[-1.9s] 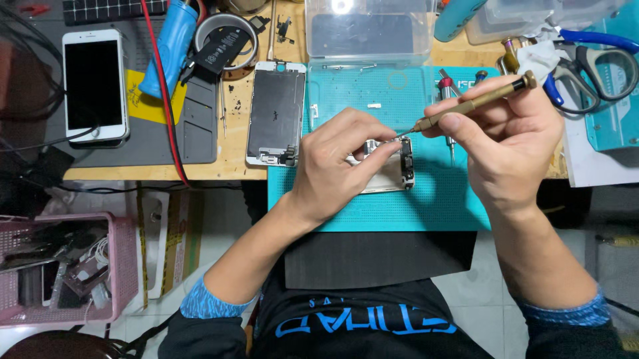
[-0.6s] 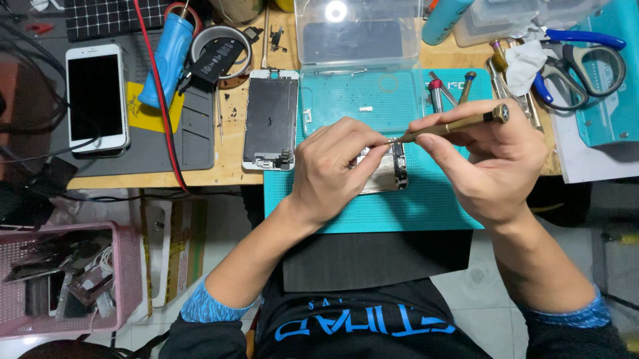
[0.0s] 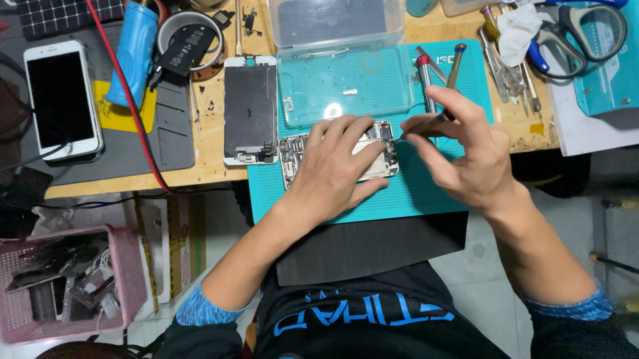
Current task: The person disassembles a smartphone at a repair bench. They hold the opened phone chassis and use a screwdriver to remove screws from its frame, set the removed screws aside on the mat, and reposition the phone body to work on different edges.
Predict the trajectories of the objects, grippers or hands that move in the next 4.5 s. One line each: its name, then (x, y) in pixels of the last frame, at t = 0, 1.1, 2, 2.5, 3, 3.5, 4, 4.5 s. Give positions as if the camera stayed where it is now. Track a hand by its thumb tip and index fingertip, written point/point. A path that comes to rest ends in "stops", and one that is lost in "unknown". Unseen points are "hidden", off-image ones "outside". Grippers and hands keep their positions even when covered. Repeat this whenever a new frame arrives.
brass precision screwdriver: (429, 124) (421, 125) (409, 120) (410, 119) (448, 73) (420, 43) (397, 53) (393, 55)
left hand: (383, 185)/(382, 144) (385, 183)/(386, 148) (385, 182)/(385, 150) (385, 181)/(385, 149) (390, 181)/(386, 140) (340, 117)/(336, 112) (336, 108)/(327, 106) (339, 109)/(331, 105)
right hand: (412, 136)/(434, 87) (406, 131)/(408, 99) (401, 135)/(401, 101) (405, 133)/(400, 100) (430, 93)/(461, 43) (410, 57)/(434, 12) (388, 65)/(404, 25) (386, 65)/(400, 28)

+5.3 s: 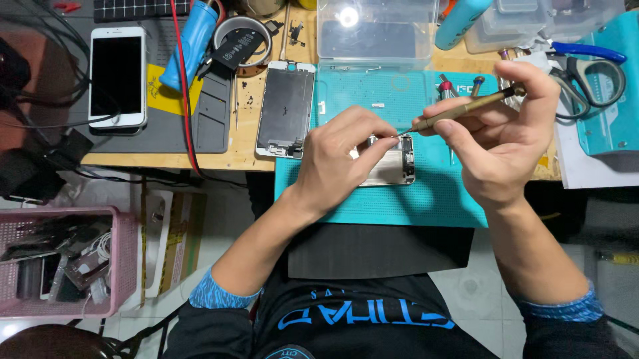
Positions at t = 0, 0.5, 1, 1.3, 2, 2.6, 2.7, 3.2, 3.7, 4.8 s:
brass precision screwdriver: (465, 109) (466, 116) (460, 126) (458, 128) (434, 149) stops
left hand: (393, 140)/(390, 133) (394, 142)/(390, 138) (394, 143)/(391, 138) (396, 152)/(390, 126) (395, 183)/(400, 163) (395, 184)/(399, 165) (395, 185)/(398, 167) (394, 184)/(398, 166) (394, 184)/(397, 166) (398, 192)/(397, 139)
right hand: (445, 121)/(497, 76) (443, 126)/(499, 85) (439, 135)/(495, 91) (439, 137)/(494, 97) (425, 160)/(435, 122) (423, 160)/(430, 124) (424, 160)/(431, 124) (424, 160)/(430, 124) (421, 158)/(427, 124) (423, 156)/(423, 123)

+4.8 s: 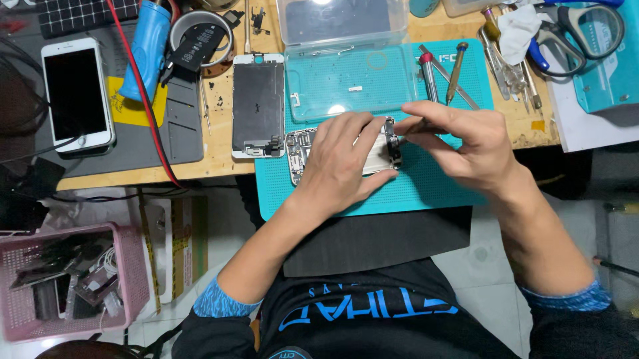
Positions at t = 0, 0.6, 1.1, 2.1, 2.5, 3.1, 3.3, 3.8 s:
brass precision screwdriver: (419, 128) (423, 121) (422, 123) (420, 128) (425, 126) (481, 99) stops
left hand: (391, 176)/(383, 121) (388, 178)/(381, 122) (389, 179)/(382, 124) (386, 178)/(388, 160) (387, 177)/(386, 153) (337, 137)/(329, 134) (346, 147)/(340, 139) (298, 122)/(287, 117)
right hand: (413, 136)/(408, 102) (411, 134)/(411, 96) (408, 139)/(411, 94) (411, 141)/(418, 92) (413, 143)/(432, 88) (457, 113)/(494, 67) (455, 114)/(515, 56) (460, 113)/(517, 59)

